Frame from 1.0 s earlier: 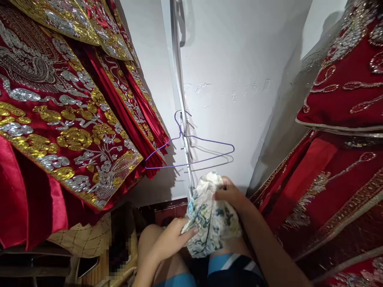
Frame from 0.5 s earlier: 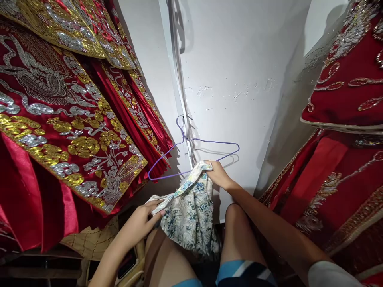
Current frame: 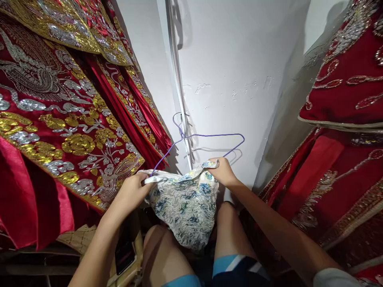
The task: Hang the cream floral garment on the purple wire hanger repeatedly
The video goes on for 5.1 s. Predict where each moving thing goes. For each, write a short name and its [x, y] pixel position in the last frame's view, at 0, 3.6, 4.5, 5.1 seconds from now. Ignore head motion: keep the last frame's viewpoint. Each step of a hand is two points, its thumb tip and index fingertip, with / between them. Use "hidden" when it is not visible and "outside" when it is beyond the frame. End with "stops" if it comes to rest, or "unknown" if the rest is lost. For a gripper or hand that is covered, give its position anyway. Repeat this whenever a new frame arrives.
cream floral garment: [186, 204] [186, 190] [187, 197] [186, 195]
purple wire hanger: [189, 146] [192, 138] [187, 148] [187, 148]
left hand: [155, 180]/[151, 186] [154, 202]/[162, 196] [185, 219]/[178, 208] [191, 223]/[186, 209]
right hand: [206, 167]/[215, 170] [237, 145]/[231, 148] [211, 205]/[217, 219] [203, 207]/[207, 219]

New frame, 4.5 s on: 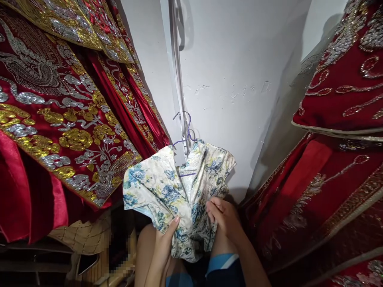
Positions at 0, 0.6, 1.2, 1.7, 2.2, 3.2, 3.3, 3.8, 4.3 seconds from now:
cream floral garment: [183, 195] [182, 193] [175, 195] [176, 188] [178, 188] [186, 191] [188, 190] [181, 187] [200, 182]
left hand: [179, 216]/[173, 206] [185, 221]/[181, 207] [172, 216]/[164, 208] [187, 222]/[180, 217] [193, 218]/[195, 220] [181, 177]/[184, 164] [187, 169]/[189, 165] [130, 160]/[134, 162] [157, 192]/[156, 187]
right hand: [205, 203]/[210, 218] [198, 205]/[201, 217] [193, 210]/[195, 223] [187, 219]/[189, 229] [198, 201]/[195, 210] [194, 165]/[193, 172] [193, 167]/[192, 174] [188, 189]/[196, 197] [194, 199]/[196, 207]

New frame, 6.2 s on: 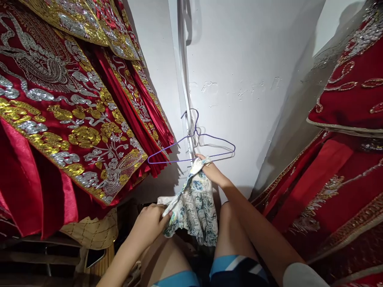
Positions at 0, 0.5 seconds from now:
left hand: [171, 211]/[165, 223] [162, 177]/[161, 182]
right hand: [201, 165]/[195, 163] [213, 173]/[216, 175]

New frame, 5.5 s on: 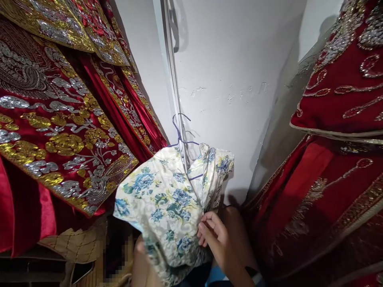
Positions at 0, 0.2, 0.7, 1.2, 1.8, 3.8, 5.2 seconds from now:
cream floral garment: [174, 203] [177, 201] [175, 198] [182, 193] [182, 194] [201, 239] [185, 209]
right hand: [199, 223]/[200, 227] [202, 208]/[201, 219] [201, 211]/[202, 227] [193, 205]/[190, 216] [186, 166]/[184, 174] unknown

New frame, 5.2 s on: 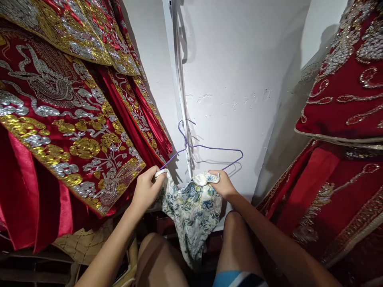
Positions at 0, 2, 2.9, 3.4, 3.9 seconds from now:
cream floral garment: [193, 211] [177, 232] [184, 220] [185, 201] [189, 204]
right hand: [209, 181]/[211, 181] [212, 248]/[191, 237] [256, 172]/[255, 176] unknown

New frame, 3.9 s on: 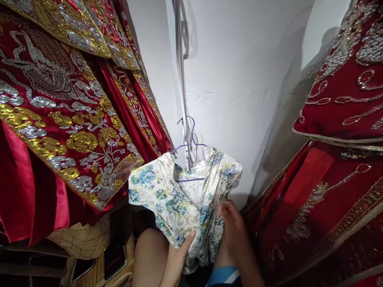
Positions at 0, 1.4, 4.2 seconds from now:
cream floral garment: [187, 201] [187, 189] [209, 225]
left hand: [193, 230]/[186, 219] [206, 226]/[210, 224] [229, 255]/[232, 257]
right hand: [221, 205]/[218, 212] [202, 163]/[200, 166] [213, 222]/[209, 219]

